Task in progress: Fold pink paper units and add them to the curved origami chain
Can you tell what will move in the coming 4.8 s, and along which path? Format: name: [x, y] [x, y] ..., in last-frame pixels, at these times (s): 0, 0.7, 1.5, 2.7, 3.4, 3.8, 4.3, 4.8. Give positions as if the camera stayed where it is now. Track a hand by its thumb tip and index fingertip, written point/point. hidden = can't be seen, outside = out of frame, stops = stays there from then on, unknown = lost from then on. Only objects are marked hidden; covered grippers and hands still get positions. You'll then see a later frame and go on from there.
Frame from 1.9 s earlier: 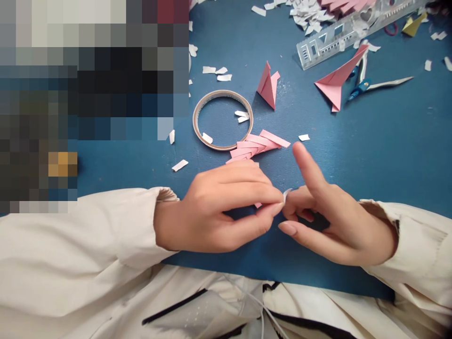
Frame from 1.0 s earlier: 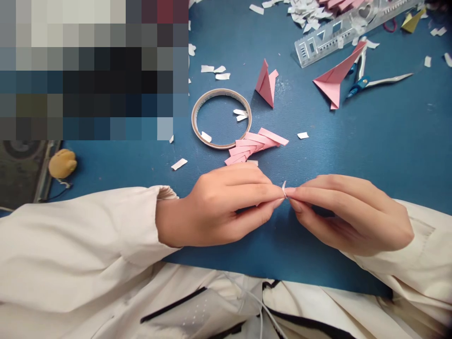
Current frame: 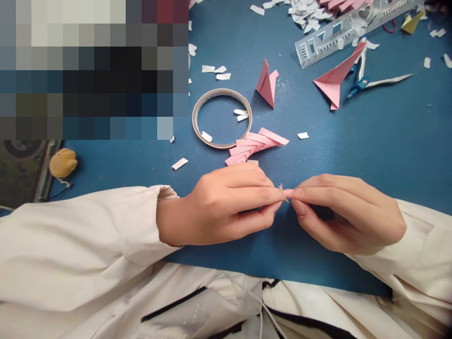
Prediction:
white tape backing strip: [284, 193] [285, 194] [291, 181] [273, 170] stops
small clear adhesive tape piece: [282, 190] [282, 191] hidden hidden [285, 212] [278, 202] [282, 204] [283, 202]
left hand: [278, 201]/[286, 205] [280, 204]/[289, 210] [285, 202]/[280, 213] [284, 221]/[279, 226] [283, 223]/[278, 227] [278, 210]/[272, 220] [272, 209]/[276, 223] [273, 203]/[274, 215]
right hand: [292, 202]/[282, 206] [292, 199]/[285, 206] [301, 181]/[296, 187] [298, 209]/[279, 208] [289, 214]/[290, 216] [293, 206]/[299, 213] [287, 208]/[280, 204] [289, 204]/[292, 211]

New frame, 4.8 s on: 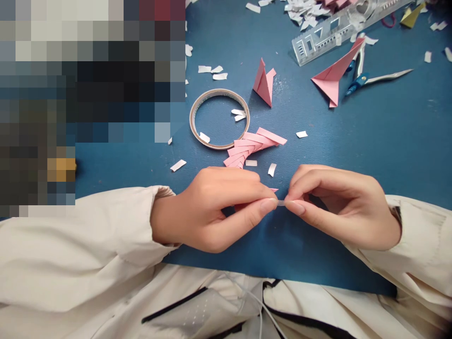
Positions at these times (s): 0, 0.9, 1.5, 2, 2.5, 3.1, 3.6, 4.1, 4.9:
small clear adhesive tape piece: [281, 202] [272, 191] [275, 185] [274, 185] [274, 184] [274, 184] [274, 183] [275, 184] hidden
left hand: [271, 204]/[272, 216] [259, 183]/[256, 206] [255, 197]/[255, 186] [255, 200]/[261, 193] [251, 199]/[255, 197] [250, 200]/[257, 197] [249, 199]/[255, 198] [255, 205]/[253, 200] [256, 204]/[259, 197]
right hand: [287, 204]/[291, 211] [282, 194]/[282, 199] [284, 191]/[281, 197] [284, 190]/[281, 196] [283, 188]/[281, 195] [283, 188]/[284, 196] [282, 187]/[287, 197] [282, 187]/[290, 199] [284, 186]/[291, 197]

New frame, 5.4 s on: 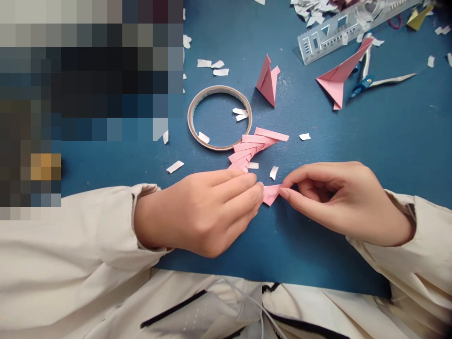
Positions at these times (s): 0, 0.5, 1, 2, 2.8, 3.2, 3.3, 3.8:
left hand: [258, 208]/[256, 205] [260, 212]/[269, 199] [258, 210]/[263, 200] [260, 213]/[271, 199] [255, 215]/[267, 203] [255, 215]/[266, 204] [256, 215]/[267, 203] [255, 212]/[268, 199]
right hand: [285, 192]/[282, 197] [284, 191]/[283, 198] [284, 191]/[286, 200] [284, 191]/[293, 203] [285, 190]/[297, 203] [284, 191]/[291, 200] [284, 191]/[290, 196] [298, 206]/[290, 209]

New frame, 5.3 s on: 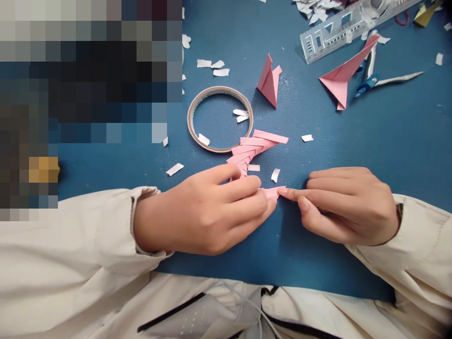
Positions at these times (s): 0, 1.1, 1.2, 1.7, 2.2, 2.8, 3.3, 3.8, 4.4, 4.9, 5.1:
curved pink origami chain: [241, 161] [234, 166] [233, 167] [236, 166] [241, 163] [247, 158] [247, 159] [247, 160] [248, 162] [241, 163] [242, 169]
long folded pink paper unit: [343, 76] [343, 76] [343, 76] [343, 76] [343, 76] [348, 67] [332, 129] [337, 122] [326, 186] [314, 203] [310, 206]
left hand: [261, 218]/[274, 203] [256, 216]/[258, 210] [258, 217]/[253, 213] [258, 218]/[247, 218] unknown
right hand: [296, 198]/[294, 207] [288, 210]/[277, 194] [288, 209]/[277, 193] [297, 204]/[285, 193] [306, 185]/[298, 192] [327, 121]/[337, 80] [322, 132]/[332, 134] [336, 128]/[332, 135] [309, 193]/[310, 189] [290, 209]/[306, 222] [288, 207]/[338, 225]

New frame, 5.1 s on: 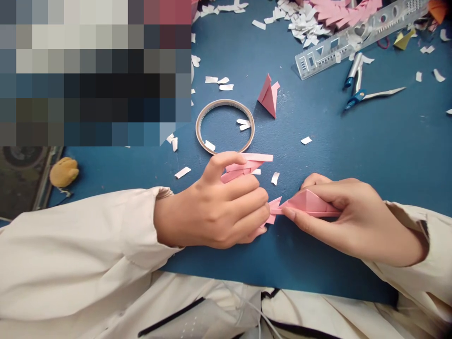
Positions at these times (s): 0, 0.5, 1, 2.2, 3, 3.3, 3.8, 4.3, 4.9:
curved pink origami chain: [244, 172] [248, 175] [247, 175] [248, 176] [253, 194] [255, 196] [255, 203] [253, 205] [254, 208]
long folded pink paper unit: [307, 204] [302, 207] [301, 208] [292, 210] [316, 202] [302, 208] [289, 214] [294, 220] [286, 216]
left hand: [267, 217]/[249, 213] [271, 226]/[256, 216] [273, 230]/[256, 215] [281, 244]/[263, 215] [284, 200]/[269, 223] [294, 207]/[288, 213] [288, 216]/[282, 220] [288, 213]/[286, 229] [286, 212]/[292, 228]
right hand: [287, 208]/[333, 223] [284, 212]/[329, 226] [286, 212]/[325, 228] [306, 219]/[306, 229] [327, 215]/[304, 234] [299, 219]/[302, 232] [286, 225]/[294, 237] [294, 236]/[290, 242] [289, 221]/[293, 235]

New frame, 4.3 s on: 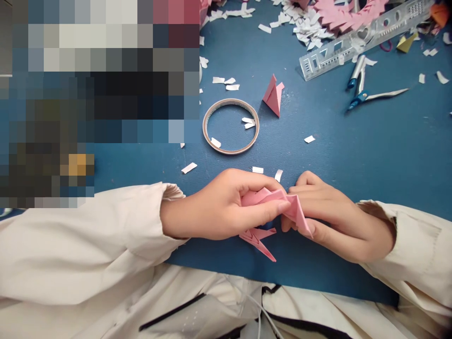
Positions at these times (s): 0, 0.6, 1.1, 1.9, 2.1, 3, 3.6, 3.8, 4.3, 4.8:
long folded pink paper unit: [297, 211] [289, 209] [297, 208] [290, 207] [294, 209] [289, 197] [296, 199] stops
left hand: [291, 207]/[289, 223] [289, 206]/[294, 222] [284, 209]/[290, 221] [284, 207]/[301, 214] [288, 203]/[304, 214] [291, 191]/[300, 200] [287, 201]/[297, 194] [284, 195]/[294, 189] [287, 200]/[293, 195] [289, 201]/[294, 196]
right hand: [296, 228]/[293, 236] [291, 215]/[295, 230] [298, 209]/[318, 218] [294, 213]/[307, 219] [297, 214]/[314, 223] [289, 204]/[306, 212] [291, 204]/[294, 195] [286, 205]/[283, 209] [285, 206]/[282, 212] [281, 211]/[284, 215]

